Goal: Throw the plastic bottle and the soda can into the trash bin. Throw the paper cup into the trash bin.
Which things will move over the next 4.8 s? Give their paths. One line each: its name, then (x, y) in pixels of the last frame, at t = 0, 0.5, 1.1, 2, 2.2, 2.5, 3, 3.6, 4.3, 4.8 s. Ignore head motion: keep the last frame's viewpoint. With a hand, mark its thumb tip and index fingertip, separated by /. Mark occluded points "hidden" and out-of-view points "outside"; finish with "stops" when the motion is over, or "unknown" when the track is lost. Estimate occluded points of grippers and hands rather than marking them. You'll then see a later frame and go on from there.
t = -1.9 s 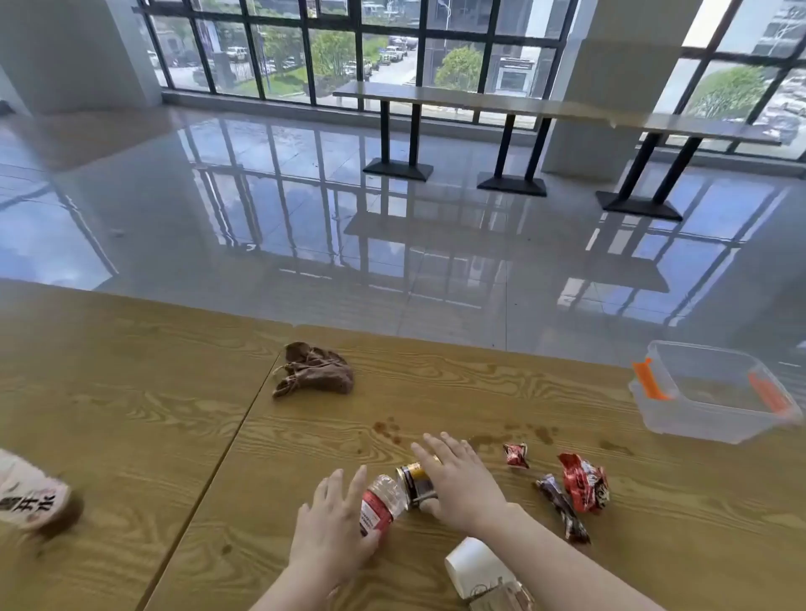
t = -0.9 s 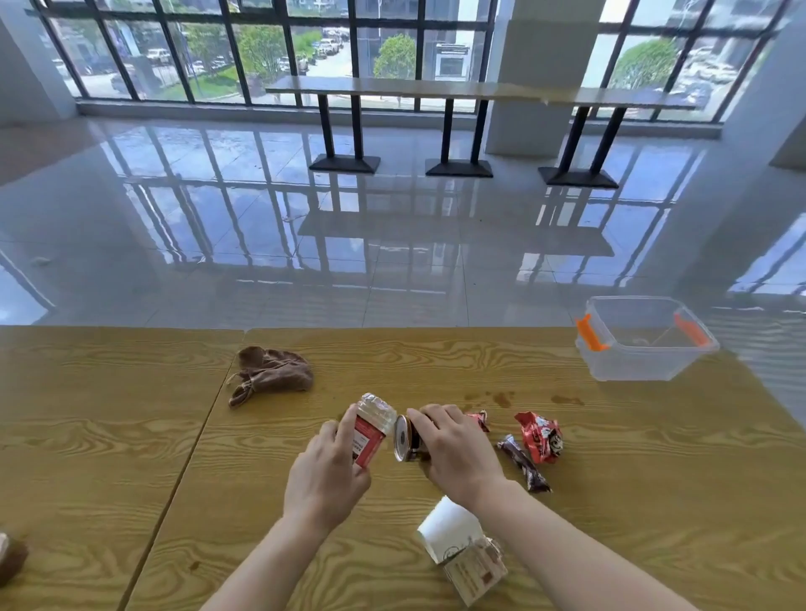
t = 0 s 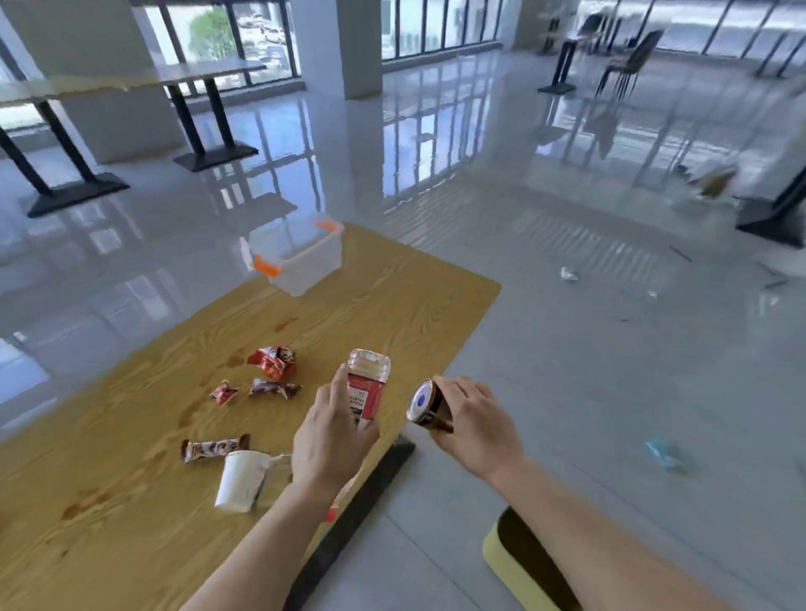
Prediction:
clear plastic bottle with red label: (361, 398) (512, 453) (521, 511) (513, 541) (519, 548) (519, 548) (519, 548) (519, 548) hidden hidden
dark soda can: (432, 406) (575, 482) (558, 560) (539, 561) (545, 564) (545, 564) (545, 564) (545, 564) hidden hidden
left hand: (374, 417)/(342, 363) (550, 458)/(516, 401) (551, 516)/(535, 487) (537, 532)/(520, 501) (540, 531)/(531, 502) (545, 526)/(541, 498) (559, 502)/(554, 467) (518, 475)/(509, 430) (313, 487)/(294, 436) (241, 491)/(222, 450)
right hand: (427, 429)/(434, 380) (588, 491)/(599, 455) (564, 554)/(580, 529) (563, 557)/(568, 538) (563, 552)/(569, 534) (569, 541)/(574, 524) (594, 513)/(596, 493) (559, 466)/(556, 432) (362, 449)/(359, 408) (277, 491)/(281, 446)

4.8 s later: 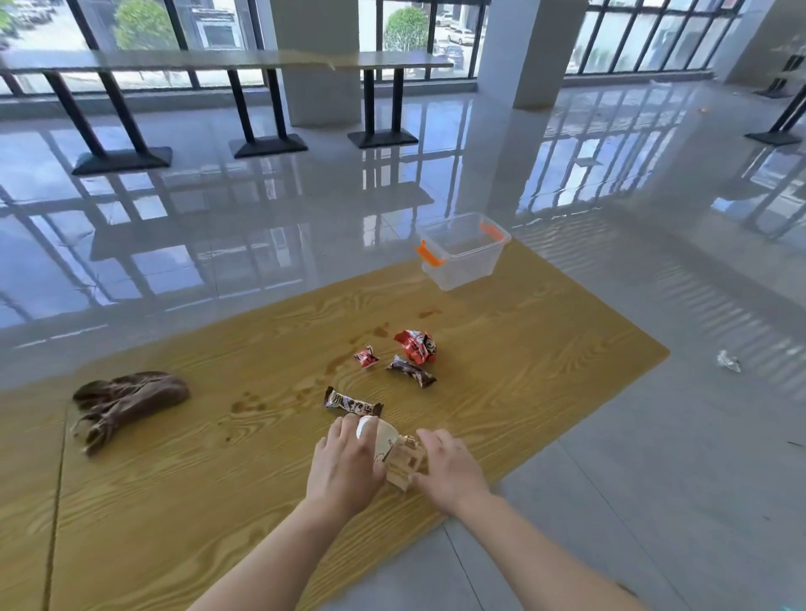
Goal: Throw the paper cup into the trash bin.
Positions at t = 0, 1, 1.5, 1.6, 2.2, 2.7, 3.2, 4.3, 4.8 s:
white paper cup: (379, 437) (380, 444) (424, 438) (440, 444) (598, 508) (665, 594) outside outside outside
tan printed paper cup: (404, 462) (411, 451) (466, 460) (485, 471) (684, 561) outside outside outside hidden
left hand: (382, 459)/(374, 414) (380, 465)/(375, 414) (420, 467)/(425, 411) (436, 472)/(441, 416) (623, 544)/(634, 484) outside/(721, 569) outside/(668, 603) outside outside/(643, 602)
right hand: (409, 472)/(419, 432) (409, 475)/(418, 435) (453, 483)/(476, 453) (472, 490)/(496, 462) (660, 572)/(693, 545) outside outside outside outside

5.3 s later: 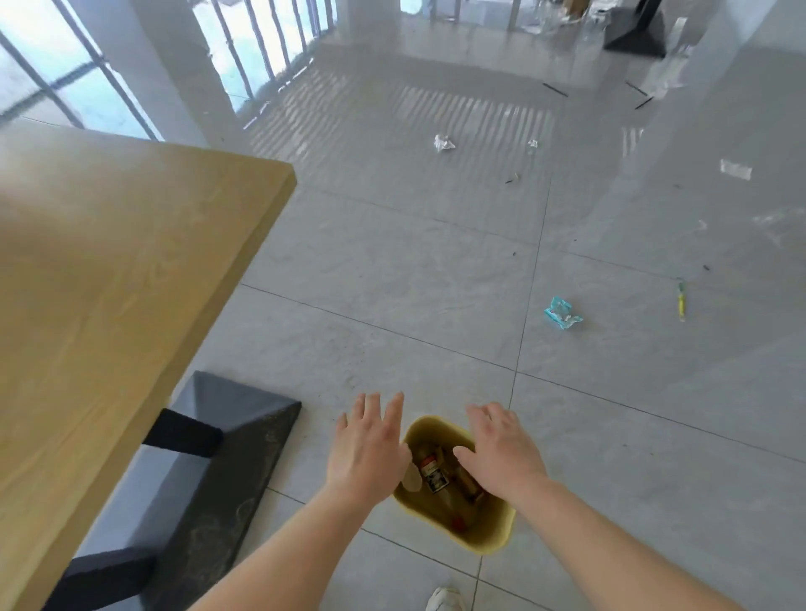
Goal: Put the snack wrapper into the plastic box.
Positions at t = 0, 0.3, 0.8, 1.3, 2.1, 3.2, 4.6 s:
left hand: (406, 435)/(397, 385) (369, 406)/(345, 345) (123, 377)/(47, 283) outside outside outside unknown
right hand: (453, 439)/(466, 407) (426, 402)/(440, 360) (205, 320)/(236, 242) outside outside outside outside

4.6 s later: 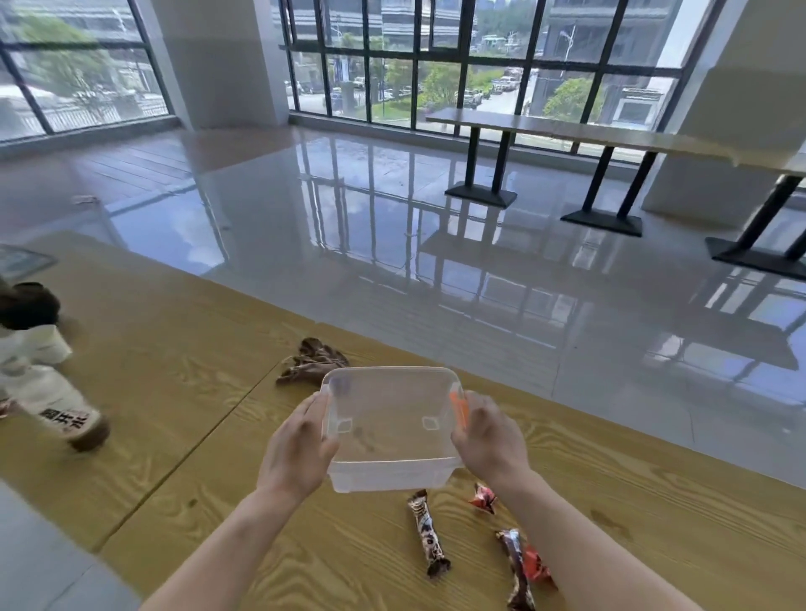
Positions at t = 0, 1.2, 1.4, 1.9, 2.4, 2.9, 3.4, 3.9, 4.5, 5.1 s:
clear plastic box with orange latches: (392, 427) (317, 467) stops
brown and white snack bar wrapper: (428, 534) (428, 534) (428, 534) (425, 518) (422, 504) (442, 529) (440, 475) (311, 449) (314, 473) (306, 482)
dark brown snack bar wrapper: (516, 568) (516, 568) (516, 568) (516, 568) (512, 539) (512, 551) (504, 467) (366, 437) (338, 455) (341, 465)
left hand: (327, 438)/(330, 393) (260, 474)/(258, 428) (290, 477)/(287, 432) (452, 537)/(464, 502) (459, 536)/(448, 526) (439, 537)/(445, 535) (443, 510)/(448, 495) (324, 480)/(313, 466) (312, 491)/(321, 473) (352, 470)/(355, 449)
right hand: (460, 420)/(461, 395) (373, 478)/(391, 446) (387, 468)/(412, 443) (515, 545)/(516, 541) (509, 578)/(513, 556) (533, 577)/(524, 567) (513, 490)/(507, 465) (384, 451)/(367, 434) (357, 450)/(347, 457) (392, 445)/(382, 432)

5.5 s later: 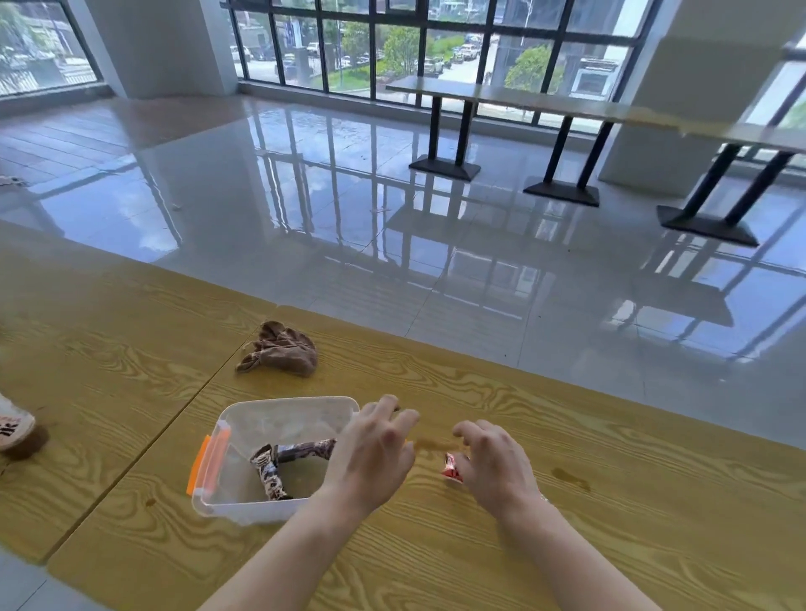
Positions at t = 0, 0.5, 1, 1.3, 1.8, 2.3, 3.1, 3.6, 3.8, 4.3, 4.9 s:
clear plastic box with orange latches: (277, 459) (277, 459) (277, 459) (277, 459) (277, 459) (277, 459) (287, 459) (289, 459) (289, 458) (312, 446) (444, 432)
small red candy wrapper: (458, 464) (462, 463) (467, 463) (463, 455) (384, 421) (272, 445) hidden hidden hidden hidden hidden
crumpled red snack bag: (453, 467) (514, 490) (510, 490) (511, 475) (435, 417) (285, 430) (262, 472) stops
left hand: (410, 441)/(415, 415) (459, 470)/(466, 458) (444, 478)/(459, 473) (451, 470)/(462, 460) (380, 431)/(391, 406) (287, 453)/(282, 443) (218, 472)/(194, 435) (216, 461)/(210, 445) (214, 463)/(211, 442) (243, 440)/(240, 425) (377, 411)/(374, 401)
right hand: (457, 448)/(453, 426) (508, 491)/(509, 455) (505, 507)/(493, 476) (507, 493)/(497, 468) (430, 435)/(421, 401) (299, 442)/(290, 413) (333, 444)/(354, 401) (335, 449)/(355, 417) (343, 446)/(353, 419) (370, 432)/(377, 403) (509, 437)/(514, 420)

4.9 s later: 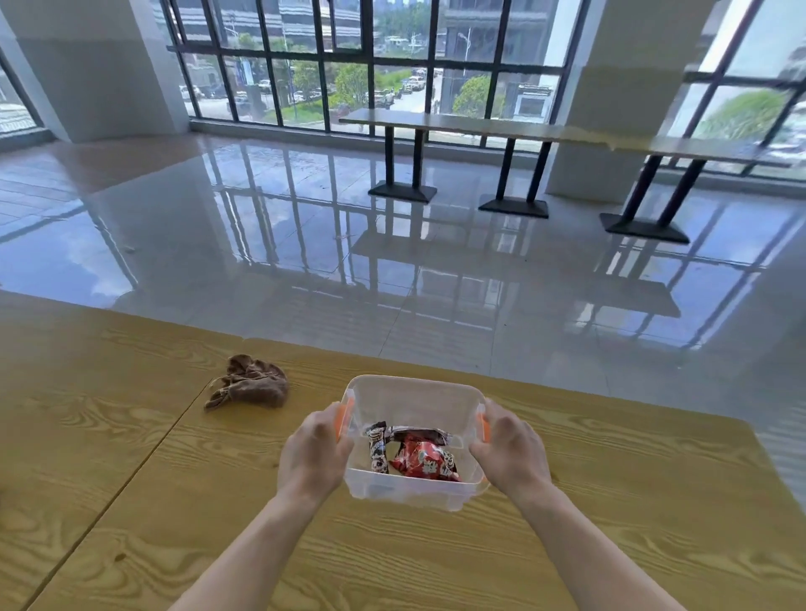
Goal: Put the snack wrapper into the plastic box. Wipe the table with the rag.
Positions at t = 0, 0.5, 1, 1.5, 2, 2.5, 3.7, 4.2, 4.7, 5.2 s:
clear plastic box with orange latches: (413, 441) (538, 450) (624, 460) (626, 431) (617, 429) (613, 429) (639, 423) (639, 423) hidden hidden
brown rag: (251, 383) (251, 383) (251, 383) (251, 383) (251, 383) (251, 383) (251, 383) (251, 383) (251, 383) (235, 404)
left hand: (347, 429)/(344, 419) (487, 420)/(489, 407) (593, 424)/(594, 410) (614, 400)/(613, 395) (617, 395)/(612, 388) (629, 399)/(609, 363) (479, 398)/(456, 348) (267, 435)/(246, 394) (217, 500)/(206, 463) (232, 549)/(227, 504)
right hand: (474, 437)/(477, 421) (624, 463)/(634, 449) (747, 464)/(744, 460) (744, 408)/(734, 406) (727, 401)/(717, 399) (714, 413)/(719, 394) (528, 382)/(525, 349) (338, 398)/(341, 368) (245, 404)/(249, 375) (228, 419)/(224, 414)

